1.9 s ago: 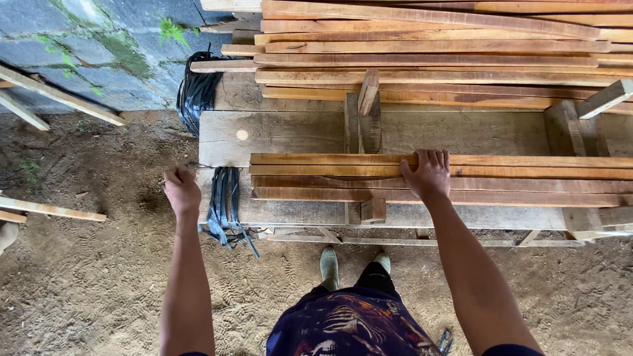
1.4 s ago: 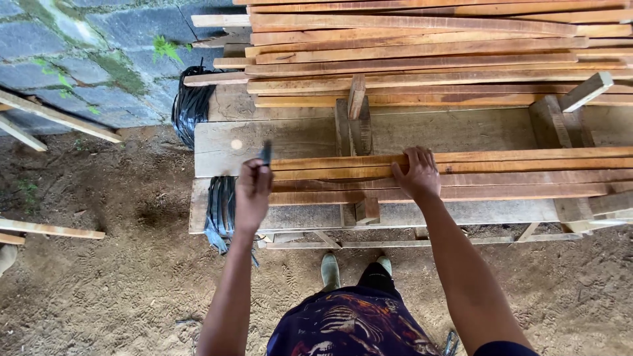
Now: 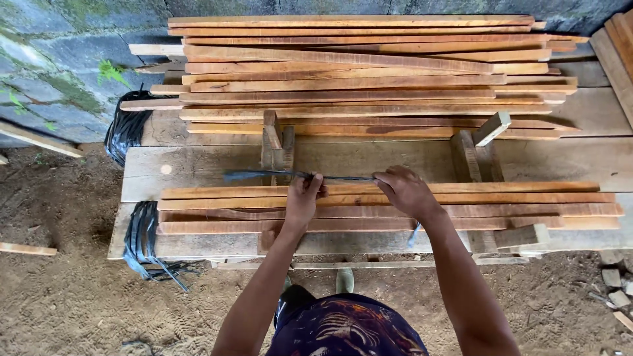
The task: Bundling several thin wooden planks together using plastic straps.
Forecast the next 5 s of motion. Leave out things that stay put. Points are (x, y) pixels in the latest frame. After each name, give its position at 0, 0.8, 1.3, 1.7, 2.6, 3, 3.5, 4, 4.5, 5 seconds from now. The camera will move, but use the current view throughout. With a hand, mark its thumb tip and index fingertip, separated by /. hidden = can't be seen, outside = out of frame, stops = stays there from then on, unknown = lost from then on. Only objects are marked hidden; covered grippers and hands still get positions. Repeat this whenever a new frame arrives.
black plastic strap: (341, 179) (347, 177) (342, 183) (324, 183) (327, 195) (327, 208) (323, 208) (316, 202) (310, 201) (307, 200)
left hand: (318, 175)/(322, 180) (324, 194)/(323, 197) (335, 241)/(342, 224) (342, 236)/(335, 238) (320, 235)/(328, 234) (319, 239)/(328, 227) (315, 232)/(320, 226) (308, 202)/(316, 193) (303, 192)/(310, 189) (308, 190)/(305, 196)
right hand: (378, 182)/(375, 181) (336, 173)/(338, 170) (336, 183)/(338, 183) (338, 183)/(339, 185) (325, 195)/(322, 194) (328, 208)/(317, 199) (321, 194)/(315, 188) (321, 188)/(315, 182) (322, 189)/(313, 189) (317, 168)/(313, 170)

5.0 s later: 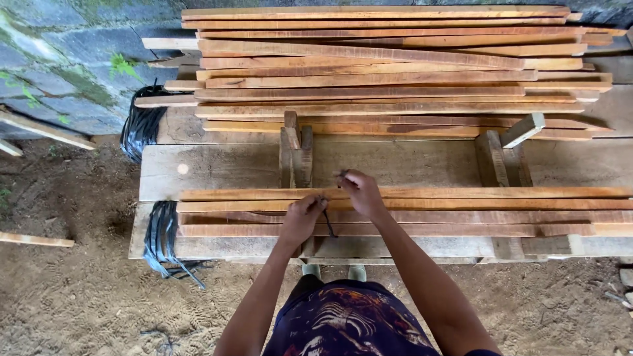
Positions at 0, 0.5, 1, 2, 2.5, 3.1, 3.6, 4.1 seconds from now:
black plastic strap: (327, 211) (330, 208) (335, 199) (330, 203) (334, 202) (339, 204) (329, 211) (332, 202)
left hand: (328, 201)/(325, 206) (330, 182)/(332, 178) (338, 195)/(336, 190) (333, 189)/(333, 187) (335, 192)/(329, 194) (340, 200)/(344, 212) (327, 195)/(334, 205) (327, 189)/(329, 189)
right hand: (338, 178)/(333, 179) (334, 179)/(336, 195) (344, 167)/(337, 160) (335, 191)/(335, 187) (337, 192)/(339, 189) (345, 187)/(345, 194) (345, 197)/(335, 193) (339, 190)/(333, 183)

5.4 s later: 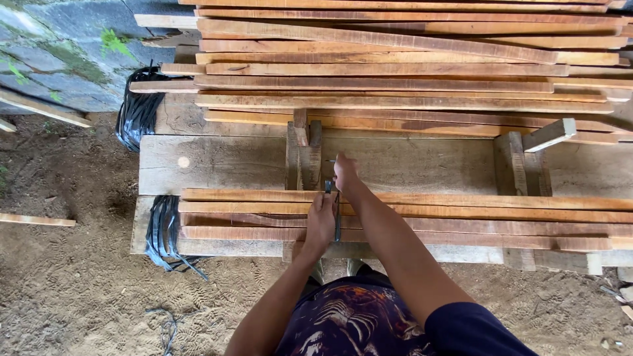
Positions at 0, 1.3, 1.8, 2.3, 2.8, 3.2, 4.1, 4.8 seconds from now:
black plastic strap: (336, 208) (340, 212) (338, 215) (337, 213) (336, 218) (338, 223) (335, 221) (332, 222)
left hand: (323, 196)/(334, 208) (330, 199)/(338, 212) (326, 207)/(337, 217) (330, 202)/(337, 216) (327, 209)/(335, 222) (328, 210)/(335, 222) (311, 180)/(317, 187) (332, 199)/(325, 194)
right hand: (341, 151)/(347, 163) (347, 163)/(345, 169) (331, 175)/(337, 181) (330, 169)/(335, 179) (333, 171)/(337, 180) (329, 171)/(334, 181) (339, 224)/(337, 215) (339, 222)/(333, 209)

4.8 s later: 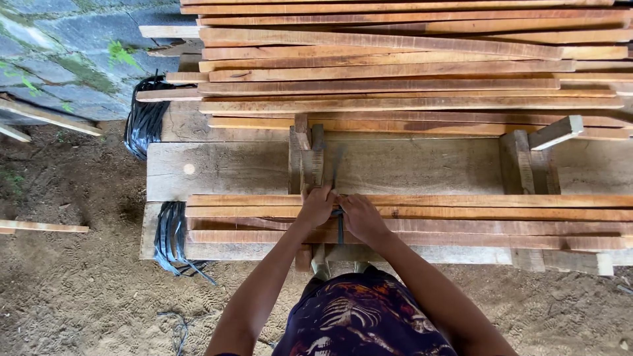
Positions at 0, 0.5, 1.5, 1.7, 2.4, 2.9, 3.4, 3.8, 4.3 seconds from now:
right hand: (345, 211)/(338, 199) (347, 213)/(337, 198) (327, 173)/(331, 158) (343, 201)/(343, 184) (340, 199)/(334, 190) (336, 200)/(335, 190) (339, 192)/(338, 197) stops

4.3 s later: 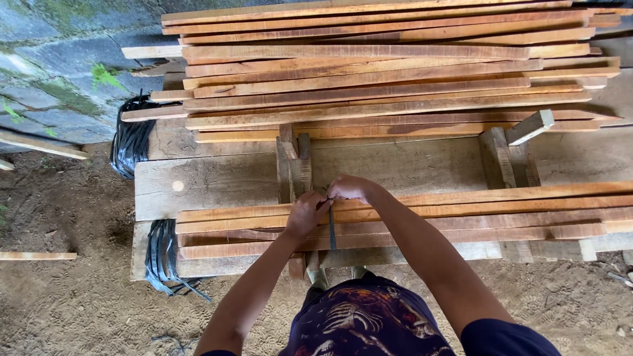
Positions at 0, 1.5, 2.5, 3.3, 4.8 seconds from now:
left hand: (330, 201)/(326, 199) (330, 209)/(324, 217) (269, 195)/(263, 196) (263, 236)/(258, 213) (126, 235)/(131, 238)
right hand: (327, 196)/(329, 199) (327, 179)/(332, 173) (356, 191)/(366, 193) (346, 205)/(361, 179) (342, 208)/(359, 183)

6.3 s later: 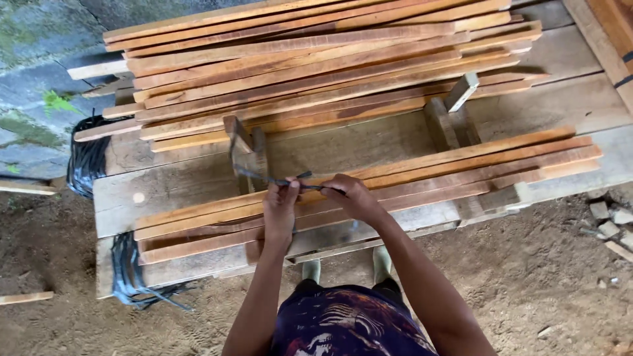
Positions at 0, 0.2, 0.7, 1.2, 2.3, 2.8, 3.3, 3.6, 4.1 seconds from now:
black plastic strap: (307, 186) (340, 181) (397, 187) (415, 150) (416, 154) (422, 160) (428, 167) (433, 156) (459, 179)
left hand: (295, 182)/(296, 177) (307, 180)/(308, 178) (374, 190)/(373, 188) (397, 205)/(374, 175) (388, 216)/(391, 184) (419, 217)/(411, 217) (420, 211)/(415, 211) (433, 219)/(441, 206) (440, 230)/(453, 218)
right hand: (324, 190)/(319, 189) (374, 185)/(369, 181) (403, 193)/(395, 172) (421, 150)/(425, 156) (419, 153)/(429, 162) (422, 160)/(418, 162) (416, 160)/(412, 158) (435, 149)/(430, 151) (479, 182)/(467, 180)

